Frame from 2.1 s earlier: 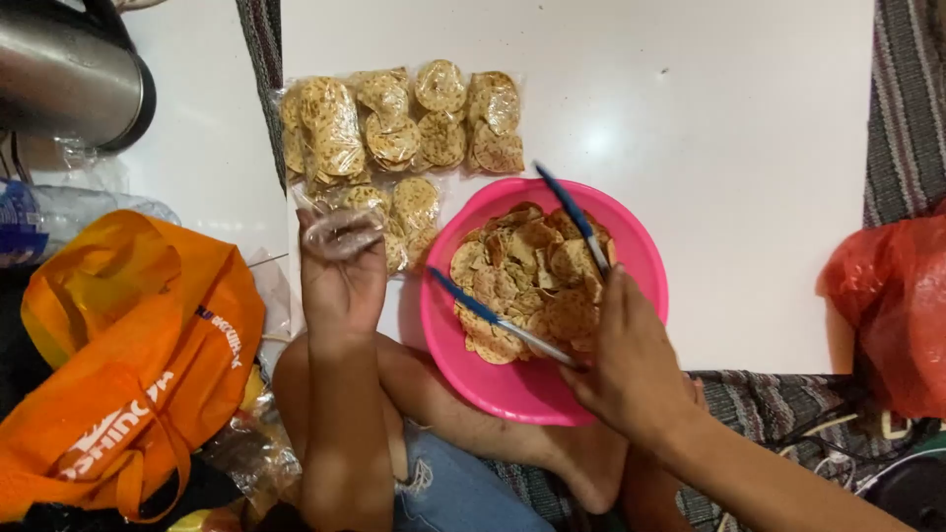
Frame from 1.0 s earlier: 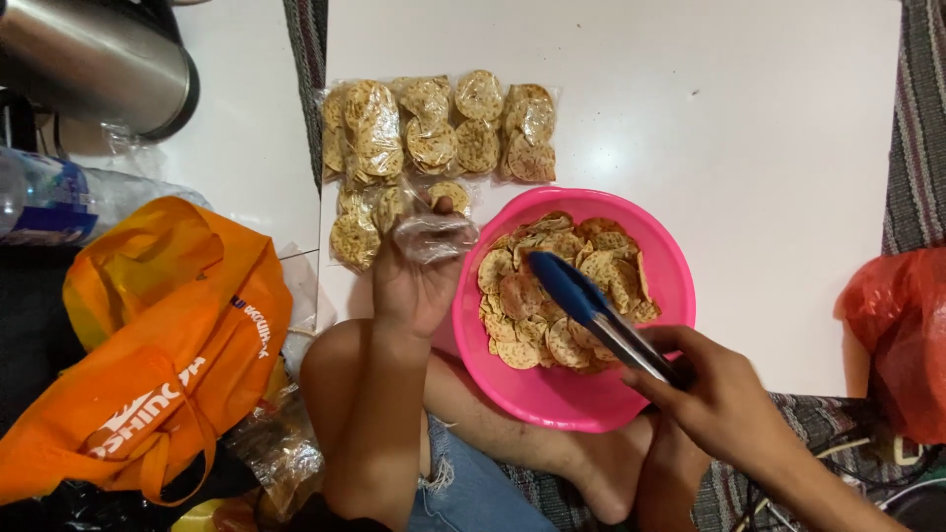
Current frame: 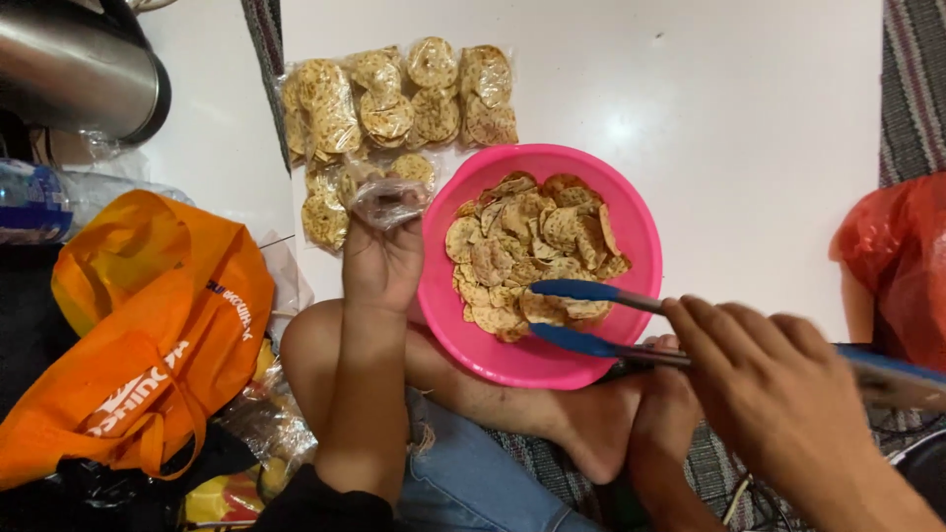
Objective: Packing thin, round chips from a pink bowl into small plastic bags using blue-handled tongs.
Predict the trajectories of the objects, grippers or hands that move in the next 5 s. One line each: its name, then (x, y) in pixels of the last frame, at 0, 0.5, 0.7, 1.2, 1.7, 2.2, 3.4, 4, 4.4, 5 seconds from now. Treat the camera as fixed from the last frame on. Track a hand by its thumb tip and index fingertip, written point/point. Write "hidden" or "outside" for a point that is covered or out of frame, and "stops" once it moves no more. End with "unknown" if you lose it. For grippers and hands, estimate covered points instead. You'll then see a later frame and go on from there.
blue-tipped metal tongs: (665, 331) (634, 297) (619, 300) (681, 316) (671, 333) (612, 342) (688, 311) (697, 338) (690, 309) (683, 220)
small clear plastic bag: (387, 201) (418, 202) (419, 205) (452, 220) (477, 239) (498, 229) (455, 237) (378, 211) (390, 214) (399, 211)
thin round chip: hidden (487, 262) (479, 265) (492, 245) (476, 247) (494, 226) (451, 230) (377, 202) (384, 204) (399, 204)
left hand: (360, 203)/(379, 178) (389, 199)/(399, 175) (387, 203)/(393, 176) (430, 218)/(443, 190) (476, 268)/(465, 213) (487, 264)/(495, 171) (464, 224)/(443, 177) (384, 206)/(341, 157) (391, 214)/(384, 161) (400, 209)/(389, 153)
right hand: (698, 369)/(676, 296) (622, 322)/(620, 295) (596, 323)/(607, 306) (704, 357)/(708, 300) (682, 376)/(678, 310) (620, 384)/(604, 340) (679, 327)/(676, 305) (709, 372)/(752, 366) (663, 341)/(715, 275) (666, 240)/(718, 210)

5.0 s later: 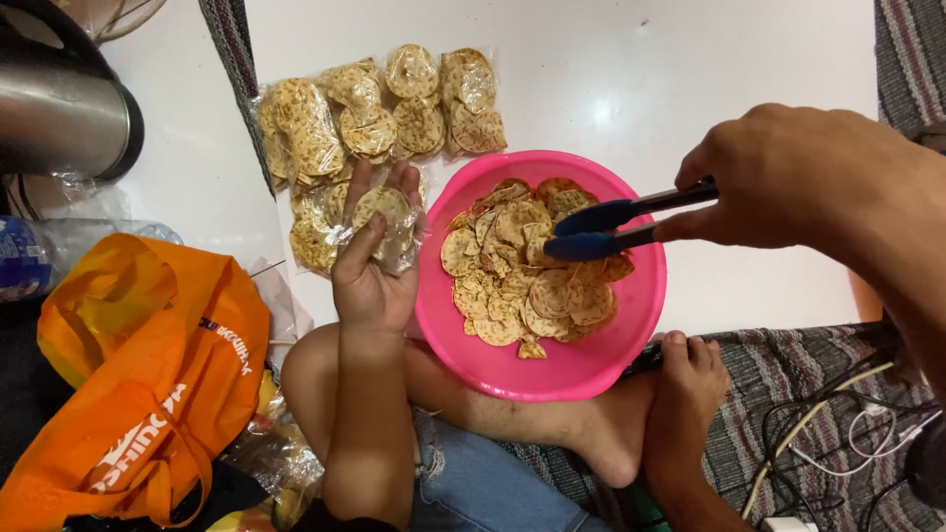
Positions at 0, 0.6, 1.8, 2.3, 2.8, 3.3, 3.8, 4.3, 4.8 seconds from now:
blue-tipped metal tongs: (677, 211) (676, 244) (630, 324) (614, 317) (606, 328) (636, 313) (683, 320) (671, 306) (687, 321)
small clear plastic bag: (383, 225) (393, 227) (458, 234) (468, 239) (457, 238) (470, 237) (425, 231) (424, 227) (434, 228)
thin round chip: (381, 217) (390, 221) (453, 228) (460, 234) (452, 235) (465, 235) (420, 225) (421, 220) (429, 223)
left hand: (383, 222)/(367, 164) (369, 219)/(372, 164) (466, 226)/(467, 176) (460, 237)/(480, 191) (476, 244)/(478, 190) (490, 252)/(503, 198) (398, 217)/(423, 183) (426, 225)/(407, 176) (418, 221)/(408, 177)
right hand: (661, 235)/(713, 198) (675, 263)/(694, 238) (656, 347)/(632, 351) (634, 344)/(616, 317) (619, 355)/(604, 330) (664, 335)/(640, 335) (699, 365)/(707, 292) (649, 339)/(679, 289) (721, 351)/(727, 327)

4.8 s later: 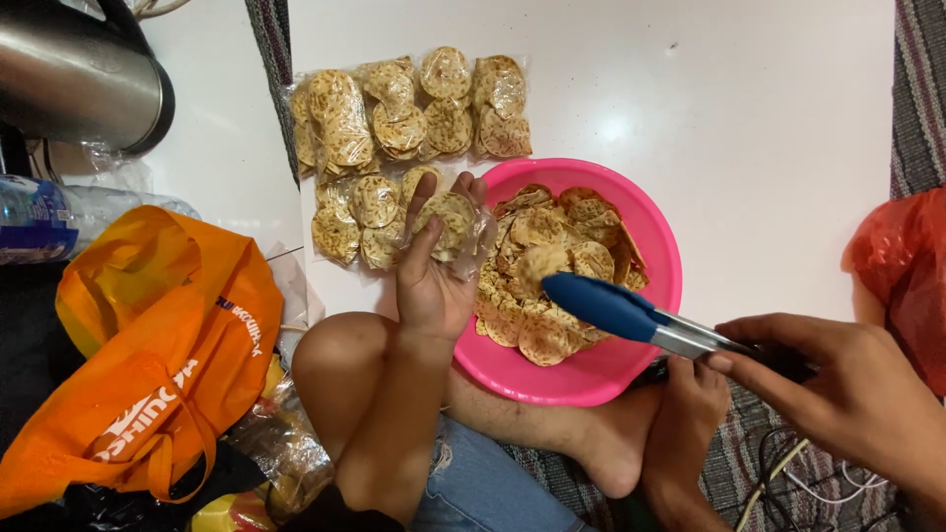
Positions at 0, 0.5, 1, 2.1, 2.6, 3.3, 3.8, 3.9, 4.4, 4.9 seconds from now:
blue-tipped metal tongs: (695, 340) (651, 336) (635, 345) (686, 328) (660, 342) (639, 340) (637, 333) (634, 338) (644, 335) (653, 331)
small clear plastic bag: (451, 231) (473, 235) (476, 233) (482, 229) (501, 251) (501, 249) (509, 241) (502, 247) (500, 247) (467, 224)
thin round chip: (446, 225) (468, 231) hidden hidden hidden hidden hidden hidden hidden hidden
thin round chip: (544, 266) (517, 245) (475, 230) hidden hidden hidden hidden hidden hidden hidden
left hand: (436, 222)/(428, 178) (429, 224)/(441, 182) (507, 265)/(463, 178) (492, 254)/(492, 224) (468, 232)/(479, 208) (488, 257)/(495, 202) (511, 256)/(522, 245) (509, 256)/(488, 198) (518, 254)/(494, 204) (470, 222)/(474, 183)
right hand: (728, 373)/(734, 349) (675, 362)/(667, 347) (656, 370)/(653, 352) (715, 364)/(710, 325) (682, 372)/(677, 344) (652, 367)/(650, 337) (654, 354)/(640, 335) (652, 361)/(636, 347) (668, 359)/(653, 341) (675, 359)/(663, 331)

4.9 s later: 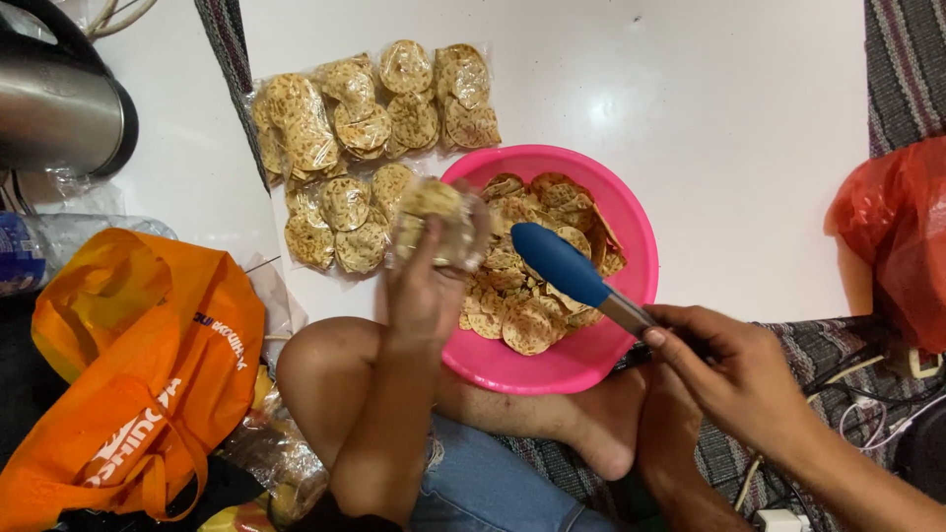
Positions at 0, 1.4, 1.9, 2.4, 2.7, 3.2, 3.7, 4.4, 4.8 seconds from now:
blue-tipped metal tongs: (633, 318) (664, 309) (626, 316) (625, 321) (619, 319) (625, 322) (640, 322) (664, 343) (647, 304)
small clear plastic bag: (438, 223) (411, 223) (444, 229) (466, 232) (477, 234) (475, 233) (434, 226) (384, 224) (379, 224)
thin round chip: hidden (509, 231) (491, 244) (468, 226) (481, 225) (479, 225) (433, 220) (378, 220) (373, 220)
left hand: (439, 221)/(442, 181) (374, 219)/(401, 171) (449, 232)/(447, 180) (472, 244)/(466, 178) (489, 248)/(490, 185) (482, 236)/(483, 180) (441, 227)/(448, 183) (339, 220)/(361, 181) (338, 222)/(344, 173)
right hand: (655, 345)/(643, 317) (696, 332)/(684, 308) (652, 340)/(641, 318) (650, 347)/(639, 322) (643, 343)/(637, 321) (647, 348)/(642, 324) (673, 340)/(650, 329) (636, 363)/(645, 315) (593, 325)/(635, 295)

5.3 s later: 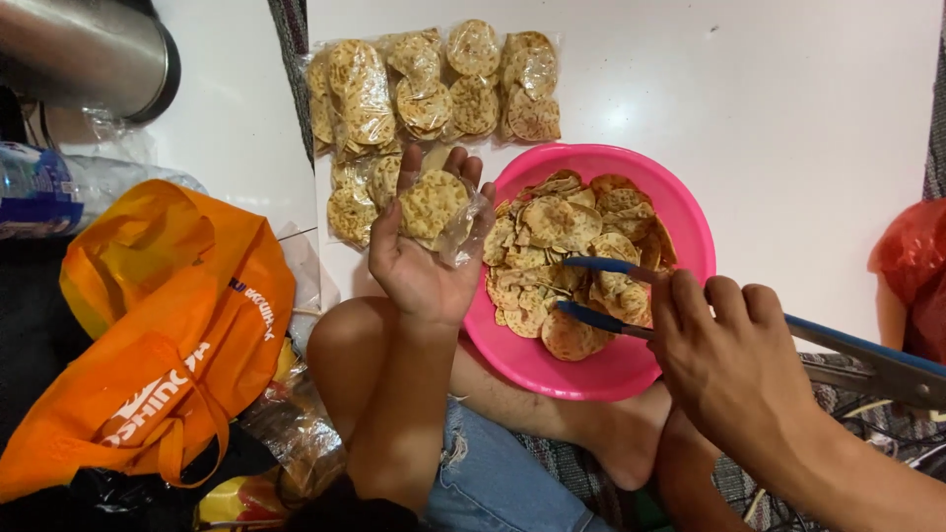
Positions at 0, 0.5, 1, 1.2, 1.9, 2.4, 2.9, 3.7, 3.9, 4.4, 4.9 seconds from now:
blue-tipped metal tongs: (717, 322) (720, 311) (718, 324) (719, 331) (671, 352) (680, 343) (696, 342) (720, 388) (720, 401) (709, 367) (737, 387)
small clear plastic bag: (440, 211) (444, 213) (448, 212) (448, 212) (518, 227) (536, 238) (549, 248) (566, 266) (566, 264) (564, 248) (565, 248)
thin round chip: hidden hidden hidden (556, 290) (549, 275) (556, 235) (553, 241) hidden hidden hidden hidden
left hand: (401, 204)/(416, 148) (402, 210)/(421, 148) (409, 207)/(429, 148) (411, 206)/(429, 148) (498, 218)/(522, 168) (557, 249)/(538, 179) (562, 258)/(567, 226) (566, 256)/(607, 244) (573, 252)/(594, 226) (578, 261)/(608, 222) (569, 250)/(607, 229)
right hand: (672, 326)/(672, 270) (649, 314)/(628, 259) (640, 327)/(650, 290) (675, 346)/(659, 298) (698, 378)/(668, 356) (706, 372)/(679, 349) (737, 366)/(706, 365) (757, 383)/(716, 433) (756, 405)/(718, 446) (731, 386)/(735, 424) (763, 396)/(736, 442)

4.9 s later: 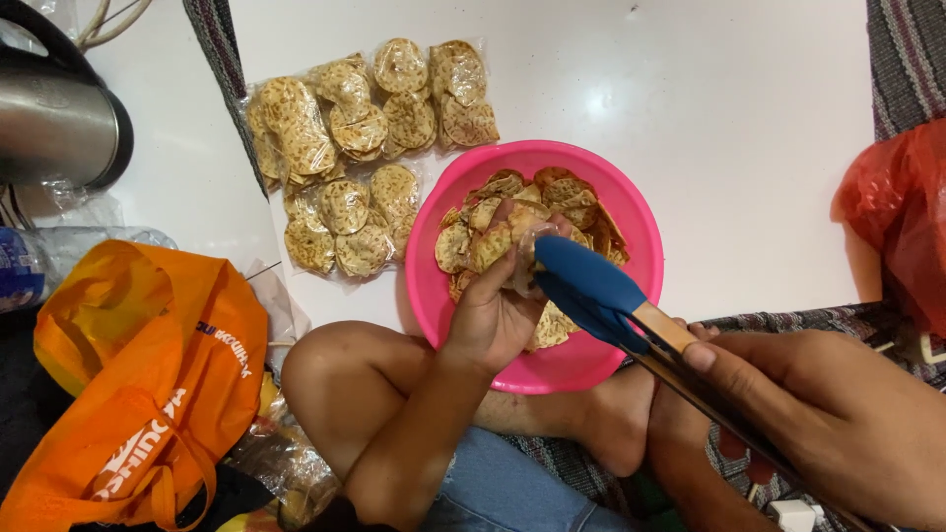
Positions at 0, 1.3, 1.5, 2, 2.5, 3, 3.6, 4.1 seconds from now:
blue-tipped metal tongs: (683, 361) (695, 306) (709, 332) (653, 358) (688, 350) (705, 335) (688, 298) (705, 314)
small clear plastic bag: (511, 248) (426, 225) (418, 226) (422, 228) (420, 224) (419, 222) (395, 222) (408, 222)
left hand: (514, 250)/(550, 224) (435, 247)/(410, 180) (425, 240)/(401, 180) (417, 236)/(396, 180) (389, 232)/(396, 177) (391, 236)/(395, 175) (371, 234)/(373, 170) (375, 235)/(383, 174)
right hand: (705, 366)/(690, 415) (690, 348)/(666, 267) (667, 315)/(615, 266) (607, 301)/(599, 271) (641, 310)/(619, 264) (679, 342)/(649, 284) (682, 301)/(648, 248) (631, 305)/(607, 264)

